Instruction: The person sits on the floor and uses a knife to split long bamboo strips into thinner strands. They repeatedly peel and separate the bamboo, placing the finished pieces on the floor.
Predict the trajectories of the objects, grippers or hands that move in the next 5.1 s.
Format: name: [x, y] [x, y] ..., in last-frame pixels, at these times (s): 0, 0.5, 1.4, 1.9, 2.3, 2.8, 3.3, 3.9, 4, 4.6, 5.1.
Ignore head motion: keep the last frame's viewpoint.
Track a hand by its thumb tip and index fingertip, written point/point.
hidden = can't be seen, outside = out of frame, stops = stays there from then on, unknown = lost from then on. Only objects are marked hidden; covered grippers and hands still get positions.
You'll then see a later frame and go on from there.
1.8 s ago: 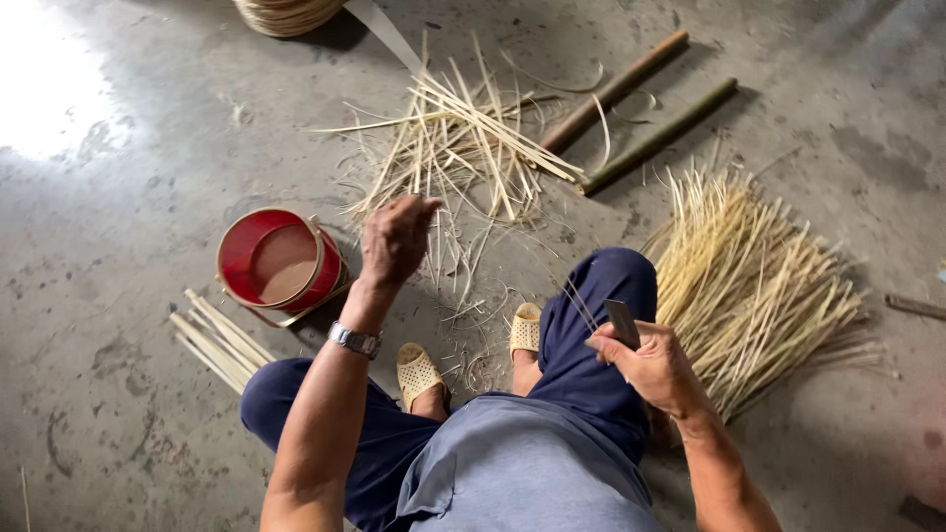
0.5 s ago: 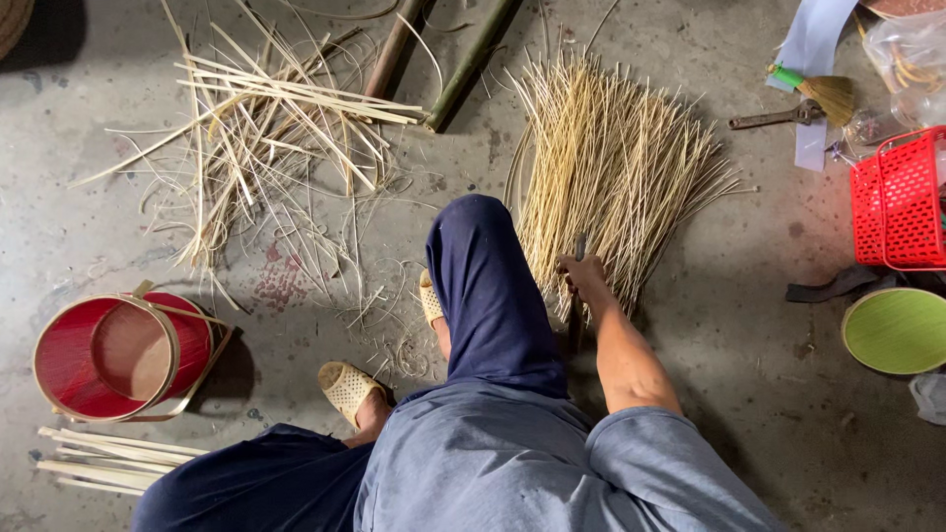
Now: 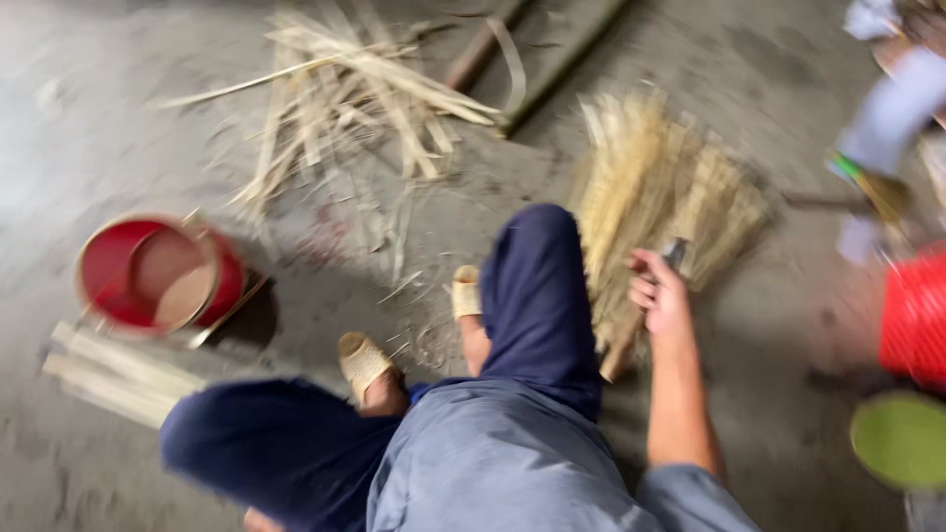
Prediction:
knife with wooden handle: [645, 303] [515, 321] [506, 323] [494, 348] [490, 357] [509, 323] [506, 322] [432, 334] [387, 372] [468, 359] [609, 289]
long green bamboo strip: hidden hidden hidden hidden hidden hidden [210, 421] outside outside [177, 410] [354, 345]
left hand: [268, 449]/[282, 442] [299, 426]/[307, 424] [282, 431]/[272, 441] [277, 434]/[264, 445] [270, 453]/[264, 459] [277, 440]/[273, 450] [279, 438]/[278, 439] [42, 491]/[45, 473] [58, 473]/[57, 454] outside/[49, 400] [65, 392]/[61, 390]
right hand: [650, 245]/[633, 247] [483, 300]/[474, 300] [475, 322]/[473, 324] [446, 354]/[456, 357] [438, 354]/[455, 355] [456, 352]/[469, 356] [456, 347]/[465, 351] [392, 328]/[388, 329] [340, 367]/[339, 369] [434, 357]/[439, 363] [584, 302]/[584, 305]

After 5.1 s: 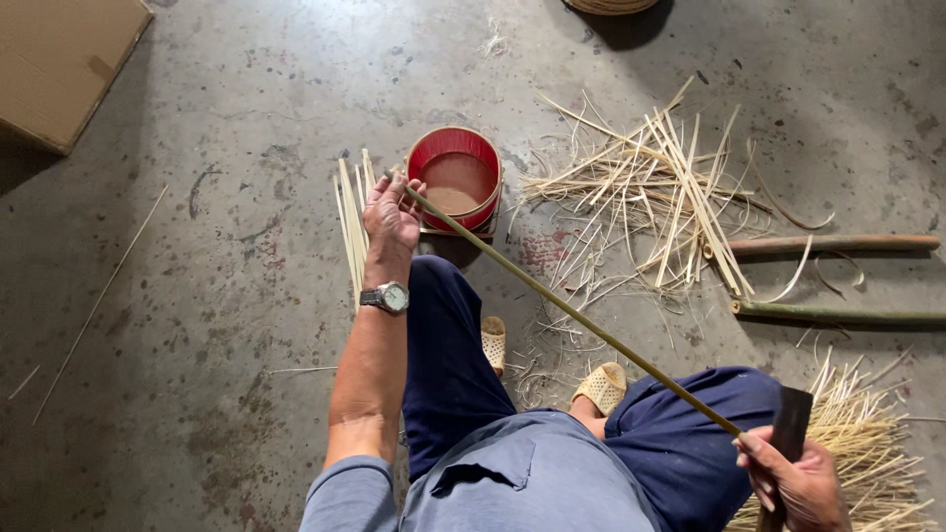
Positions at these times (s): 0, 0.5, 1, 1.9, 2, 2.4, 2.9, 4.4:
knife with wooden handle: [783, 451] [813, 474] [762, 416] [664, 428] [662, 428] [658, 434] [632, 444] [629, 492]
long green bamboo strip: [569, 310] [590, 314] [640, 339] [640, 396] [638, 396] [639, 399] [629, 394] [588, 355]
left hand: [396, 177]/[392, 174] [417, 174]/[416, 166] [683, 408]/[712, 342] [624, 422]/[643, 390] [622, 423]/[641, 394] [618, 425]/[639, 399] [620, 432]/[641, 412] [620, 455]/[642, 436]
right hand: [751, 441]/[745, 444] [794, 450]/[788, 456] [728, 389]/[724, 393] [653, 439]/[645, 401] [646, 439]/[643, 395] [639, 443]/[641, 389] [637, 463]/[639, 430] [643, 494]/[644, 460]

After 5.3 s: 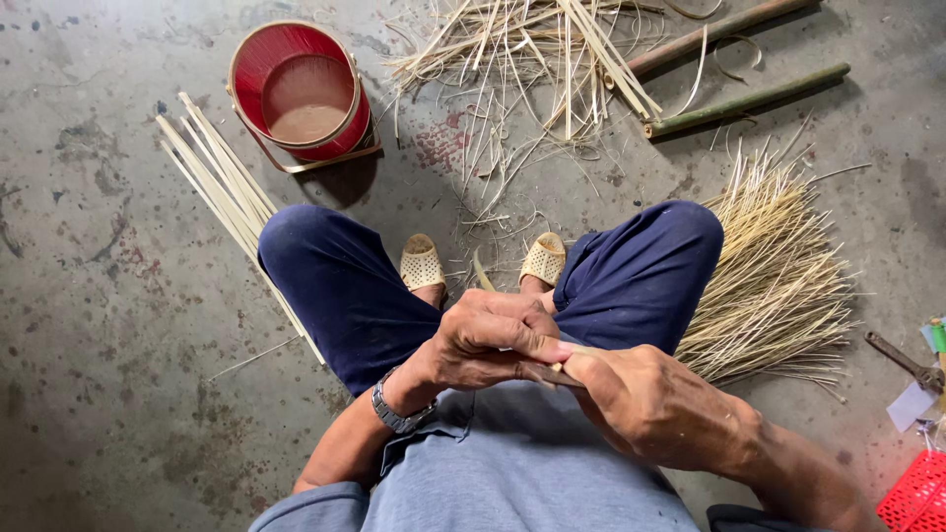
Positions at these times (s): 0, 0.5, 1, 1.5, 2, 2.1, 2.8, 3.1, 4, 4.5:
knife with wooden handle: [559, 377] [635, 339] [618, 320] [668, 309] [655, 287] [660, 291] [651, 288] [627, 291] [629, 275] [608, 277]
long green bamboo strip: [510, 313] [544, 316] [543, 308] [539, 272] [548, 245] [547, 251] [574, 231] [602, 207] [651, 154] [656, 154]
left hand: [552, 385]/[568, 353] [545, 329]/[557, 291] [543, 318]/[554, 289] [520, 279]/[526, 245] [524, 260]/[530, 239] [529, 262]/[535, 241] [527, 259]/[539, 237] [537, 251]/[547, 235] [517, 258]/[521, 225] [528, 251]/[532, 244]
right hand: [582, 387]/[574, 364] [617, 353]/[621, 335] [605, 336]/[606, 323] [642, 291]/[614, 284] [629, 255]/[622, 271] [629, 254]/[614, 273] [621, 244]/[617, 254] [595, 247]/[588, 259] [593, 222]/[594, 249] [578, 226]/[580, 252]

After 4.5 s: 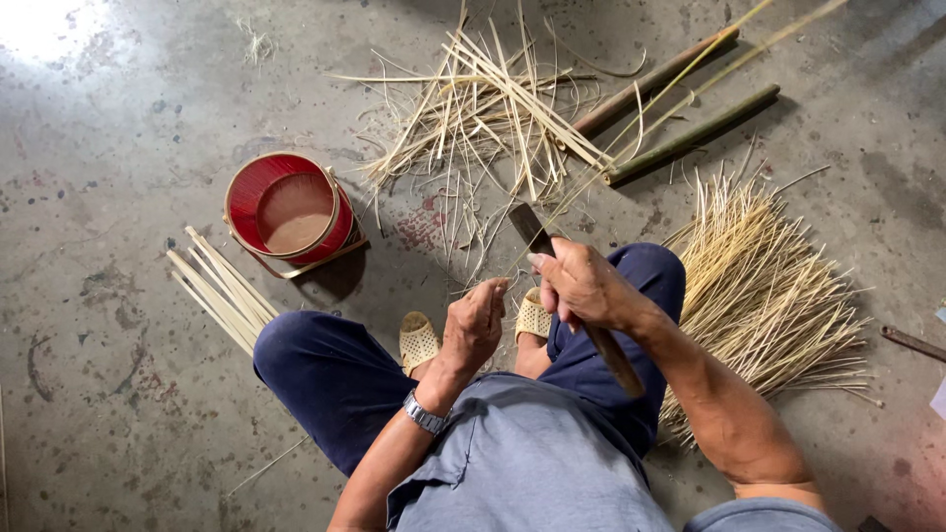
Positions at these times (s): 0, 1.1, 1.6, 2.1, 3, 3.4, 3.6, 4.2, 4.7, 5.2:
knife with wooden handle: [576, 299] [578, 292] [571, 306] [562, 310] [558, 313] [549, 320] [543, 331] [542, 335] [547, 341] [540, 354]
long green bamboo strip: [591, 180] [596, 164] [592, 163] [580, 171] [598, 163] [581, 150] [610, 152] [595, 168] [594, 203] [584, 194]
left hand: [502, 290]/[505, 283] [487, 307]/[489, 291] [489, 305]/[489, 292] [477, 308]/[466, 282] [477, 314]/[474, 303] [480, 318]/[480, 318] [481, 307]/[478, 314] [487, 303]/[485, 307] [490, 314]/[489, 322] [490, 325]/[481, 333]
right hand: [537, 258]/[546, 281] [534, 253]/[540, 271] [521, 265]/[523, 286] [513, 274]/[518, 293] [510, 277]/[519, 295] [508, 276]/[507, 300] [499, 291]/[504, 310] [497, 295]/[500, 314] [497, 306]/[503, 323] [495, 315]/[500, 336]

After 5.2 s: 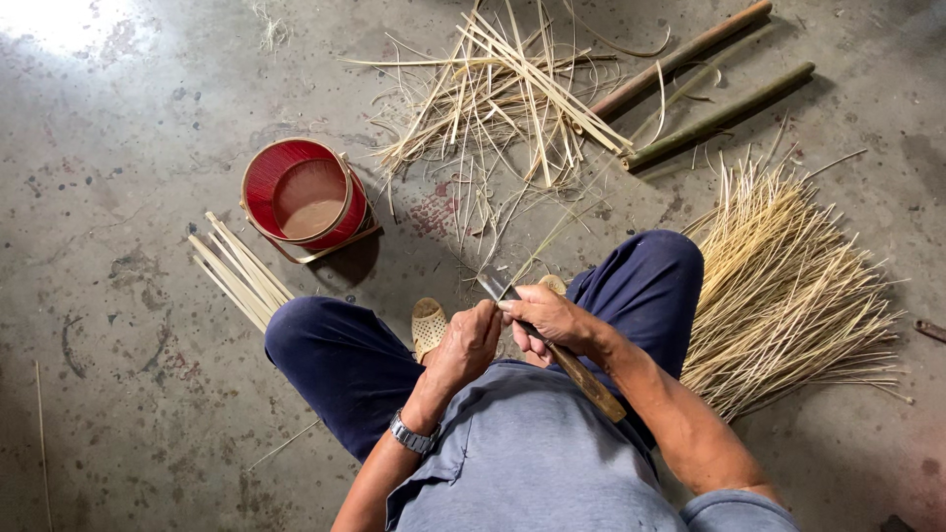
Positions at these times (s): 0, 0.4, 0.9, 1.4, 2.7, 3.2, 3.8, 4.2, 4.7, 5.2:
knife with wooden handle: [550, 343] [549, 322] [554, 285] [557, 247] [557, 289] [609, 319] [553, 374] [545, 383] [539, 385] [536, 398]
long green bamboo strip: [599, 180] [590, 185] [418, 228] [537, 207] [402, 233] [430, 293] [519, 351] [520, 358] [520, 359] [526, 366]
left hand: [500, 313]/[491, 321] [497, 315]/[505, 305] [433, 307]/[441, 285] [493, 322]/[503, 301] [387, 144]/[389, 107] [523, 313]/[516, 288] [525, 384]/[518, 351] [525, 394]/[519, 362] [523, 389]/[516, 364] [524, 392]/[517, 371]
right hand: [505, 303]/[509, 324] [514, 283]/[518, 295] [519, 251]/[525, 253] [546, 196]/[532, 197] [532, 257]/[525, 246] [597, 308]/[581, 306] [557, 388]/[539, 362] [551, 396]/[528, 373] [552, 396]/[521, 373] [559, 399]/[528, 371]

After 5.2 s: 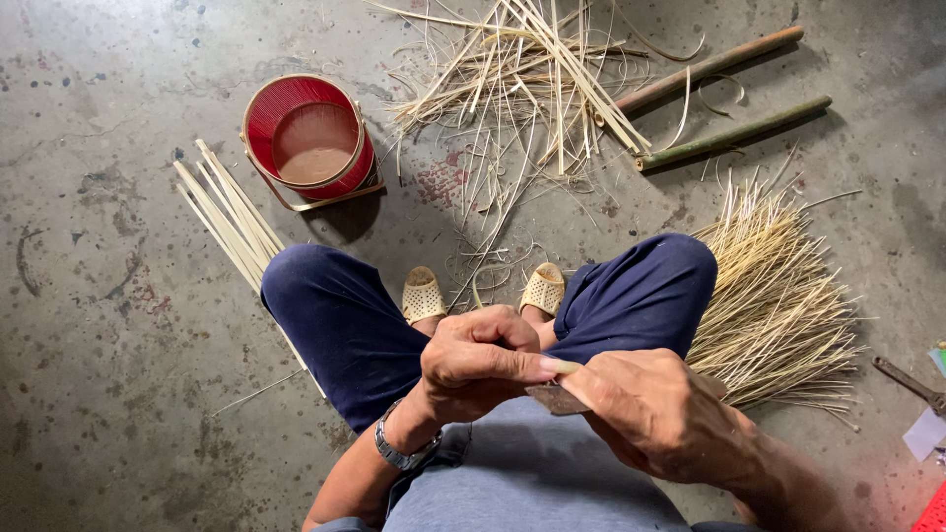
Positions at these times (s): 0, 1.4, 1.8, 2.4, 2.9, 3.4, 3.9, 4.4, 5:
knife with wooden handle: [562, 399] [589, 371] [588, 334] [576, 337] [595, 324] [586, 321] [598, 313] [580, 320] [568, 320]
long green bamboo strip: [556, 365] [551, 357] [557, 328] [603, 333] [643, 320] [659, 291] [722, 286] [740, 281] [745, 294]
left hand: [548, 391]/[548, 369] [535, 363]/[534, 340] [536, 346]/[531, 299] [551, 342]/[555, 318] [518, 332]/[518, 312] [528, 326]/[526, 289] [523, 324]/[527, 307] [548, 338]/[547, 300] [531, 330]/[529, 318]
right hand: [582, 403]/[561, 371] [575, 383]/[566, 358] [582, 347]/[575, 334] [564, 351]/[558, 338] [591, 335]/[583, 325] [575, 335]/[567, 337] [588, 339]/[573, 323] [573, 339]/[565, 335] [565, 341]/[558, 339]

